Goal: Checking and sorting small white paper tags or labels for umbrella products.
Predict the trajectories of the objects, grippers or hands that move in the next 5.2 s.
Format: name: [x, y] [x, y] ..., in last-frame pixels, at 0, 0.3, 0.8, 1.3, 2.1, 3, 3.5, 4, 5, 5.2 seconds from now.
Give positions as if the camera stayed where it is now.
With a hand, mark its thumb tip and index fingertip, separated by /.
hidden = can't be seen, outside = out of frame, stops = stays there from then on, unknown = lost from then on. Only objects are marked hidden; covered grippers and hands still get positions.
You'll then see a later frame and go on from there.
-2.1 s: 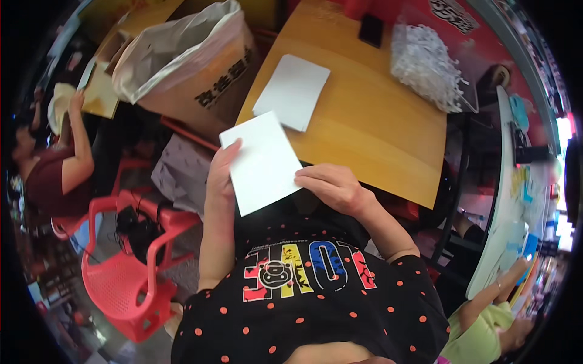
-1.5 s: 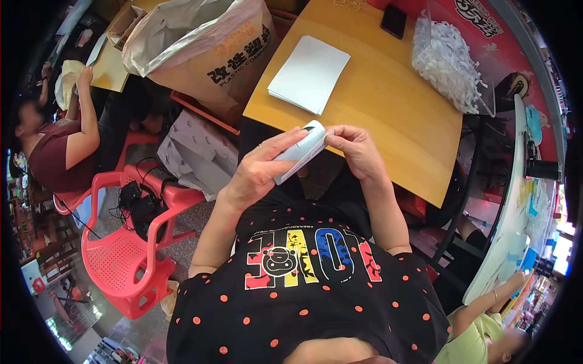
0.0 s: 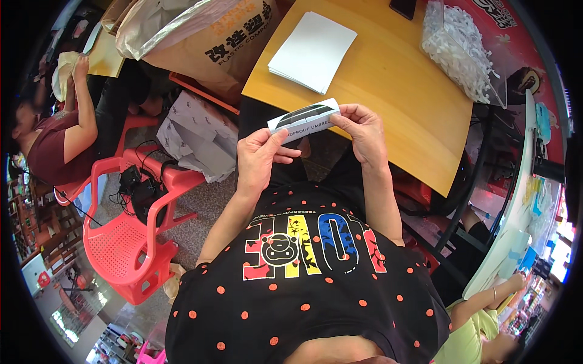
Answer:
white paper umbrella label: [304, 120] [303, 121] [304, 122] [305, 126] [298, 122] [299, 109] [295, 111] [298, 113] [303, 119] [304, 114]
left hand: [283, 130]/[290, 130] [278, 127]/[288, 125] [280, 129]/[290, 125] [278, 126]/[295, 123] [285, 129]/[292, 124] [295, 126]/[297, 115] [294, 128]/[295, 117] [290, 130]/[292, 119] [296, 139]/[298, 126] [297, 133]/[299, 120]
right hand: [335, 116]/[334, 111] [332, 118]/[331, 113] [333, 120]/[332, 116] [333, 121]/[332, 118] [329, 122]/[330, 115] [331, 127]/[332, 118] [331, 125]/[333, 120] [348, 112]/[347, 110] [343, 133]/[343, 138] [352, 134]/[353, 130]

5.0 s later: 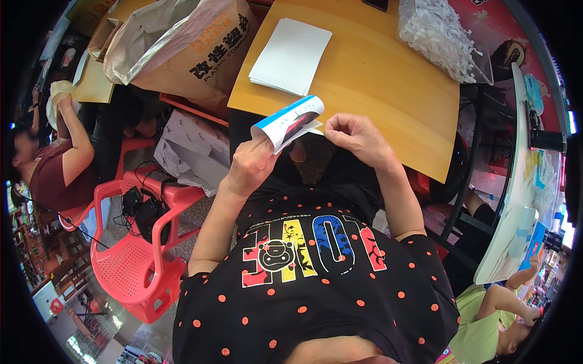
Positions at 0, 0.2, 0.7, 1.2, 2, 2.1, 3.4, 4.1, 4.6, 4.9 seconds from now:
white paper umbrella label: [287, 123] [287, 119] [292, 117] [289, 113] [289, 111] [288, 111] [298, 124] [126, 39] hidden hidden
white paper umbrella label: [291, 56] [291, 56] [291, 56] [291, 56] [291, 56] [291, 56] [291, 56] [291, 56] [288, 57] [281, 70]
white adhesive backing strip: [313, 131] [316, 123] [272, 190] [481, 39] hidden hidden hidden hidden hidden hidden
left hand: [282, 144]/[282, 131] [282, 138]/[282, 125] [283, 137]/[285, 126] [266, 121]/[277, 116] [271, 115]/[280, 112] [271, 115]/[279, 112] [267, 126]/[268, 130] [162, 85]/[170, 76] [233, 133]/[239, 128] [246, 129]/[253, 123]
right hand: [328, 132]/[328, 137] [335, 132]/[336, 128] [317, 198]/[312, 191] [474, 42]/[481, 37] [325, 108]/[326, 104] [324, 108]/[324, 103] [328, 120]/[327, 126] [319, 116]/[317, 111] [307, 98]/[300, 86] [308, 99]/[303, 95]

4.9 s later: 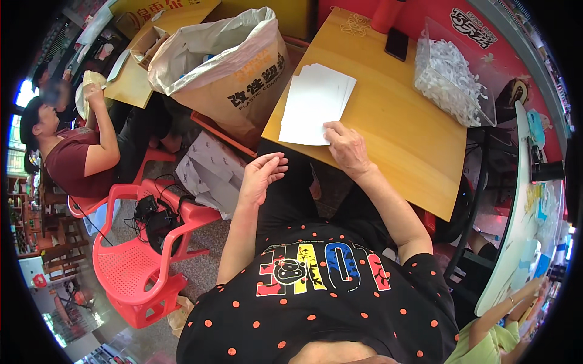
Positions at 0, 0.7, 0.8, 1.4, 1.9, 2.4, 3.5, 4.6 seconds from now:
white paper umbrella label: [312, 110] [314, 174] [320, 176] [326, 162] [322, 164] stops
left hand: [275, 159]/[281, 155] [297, 170]/[302, 152] [301, 177]/[311, 166] [288, 180]/[294, 168] [306, 182]/[313, 173] [305, 176]/[308, 170] [303, 174]/[313, 168] [310, 173]/[316, 169]
right hand: [333, 139]/[329, 135] [354, 166]/[351, 166] [356, 158]/[353, 159] [358, 155]/[355, 153] [351, 160]/[350, 160] [345, 158]/[345, 156] [345, 160]/[345, 156] [337, 165]/[335, 162]

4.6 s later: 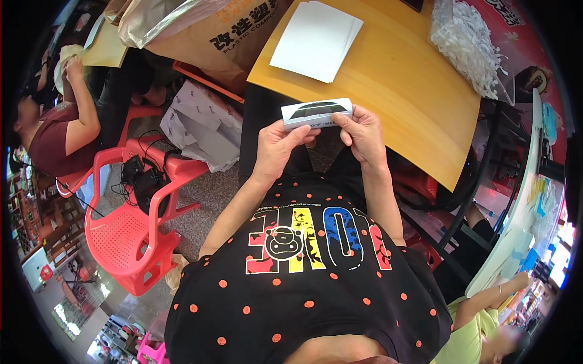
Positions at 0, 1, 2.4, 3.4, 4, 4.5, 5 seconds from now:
white paper umbrella label: [317, 115] [306, 104] [307, 104] [312, 108] [317, 110] [317, 93] [322, 95]
white adhesive backing strip: hidden hidden hidden [329, 136] [512, 45] hidden hidden
left hand: [304, 124]/[311, 119] [296, 119]/[300, 110] [302, 123]/[300, 111] [300, 130]/[305, 116] [300, 121]/[305, 114] [296, 96]/[305, 93] [301, 97]/[310, 96]
right hand: [336, 115]/[334, 111] [343, 120]/[345, 117] [356, 104]/[353, 104] [346, 150]/[345, 155] [516, 60]/[513, 57] [405, 97]/[406, 90] [360, 104]/[369, 94]

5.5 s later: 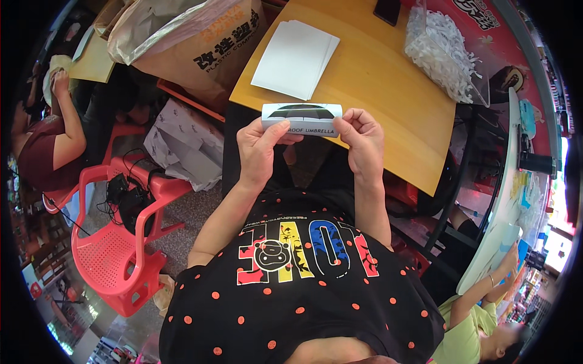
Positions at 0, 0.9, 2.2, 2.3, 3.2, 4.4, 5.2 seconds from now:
white paper umbrella label: [293, 60] [293, 60] [293, 60] [294, 60] [287, 125] [304, 134] [300, 126]
left hand: [284, 121]/[292, 120] [280, 118]/[295, 120] [210, 111]/[213, 105] [215, 119]/[218, 113] [270, 123]/[274, 103] [276, 143]/[286, 142] [283, 138]/[289, 133]
right hand: [337, 120]/[341, 115] [336, 119]/[323, 120] [310, 100]/[309, 85] [310, 100]/[308, 87] [330, 147]/[329, 141] [338, 130]/[338, 125] [332, 123]/[332, 116]

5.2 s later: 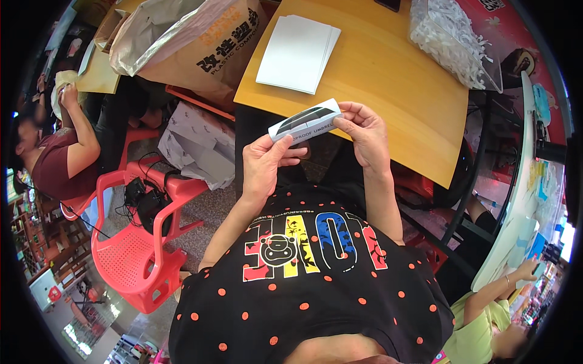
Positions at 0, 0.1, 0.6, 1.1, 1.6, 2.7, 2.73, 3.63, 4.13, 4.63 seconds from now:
white paper umbrella label: [305, 123] [305, 124] [301, 124] [305, 128] [305, 128] [286, 112] [287, 109] [285, 112] stops
left hand: [288, 136]/[295, 130] [287, 136]/[294, 130] [279, 131]/[290, 127] [282, 131]/[294, 127] [283, 130]/[296, 126] [268, 120]/[276, 113] [267, 119]/[275, 112] [277, 128]/[280, 119] [283, 133]/[285, 123] [284, 132]/[286, 124]
right hand: [338, 118]/[338, 110] [336, 119]/[334, 111] [331, 122]/[329, 116] [332, 124]/[330, 120] [331, 125]/[330, 121] [459, 359]/outside [456, 353]/outside [328, 122]/[328, 119] [322, 126]/[324, 124] [322, 126]/[323, 122]

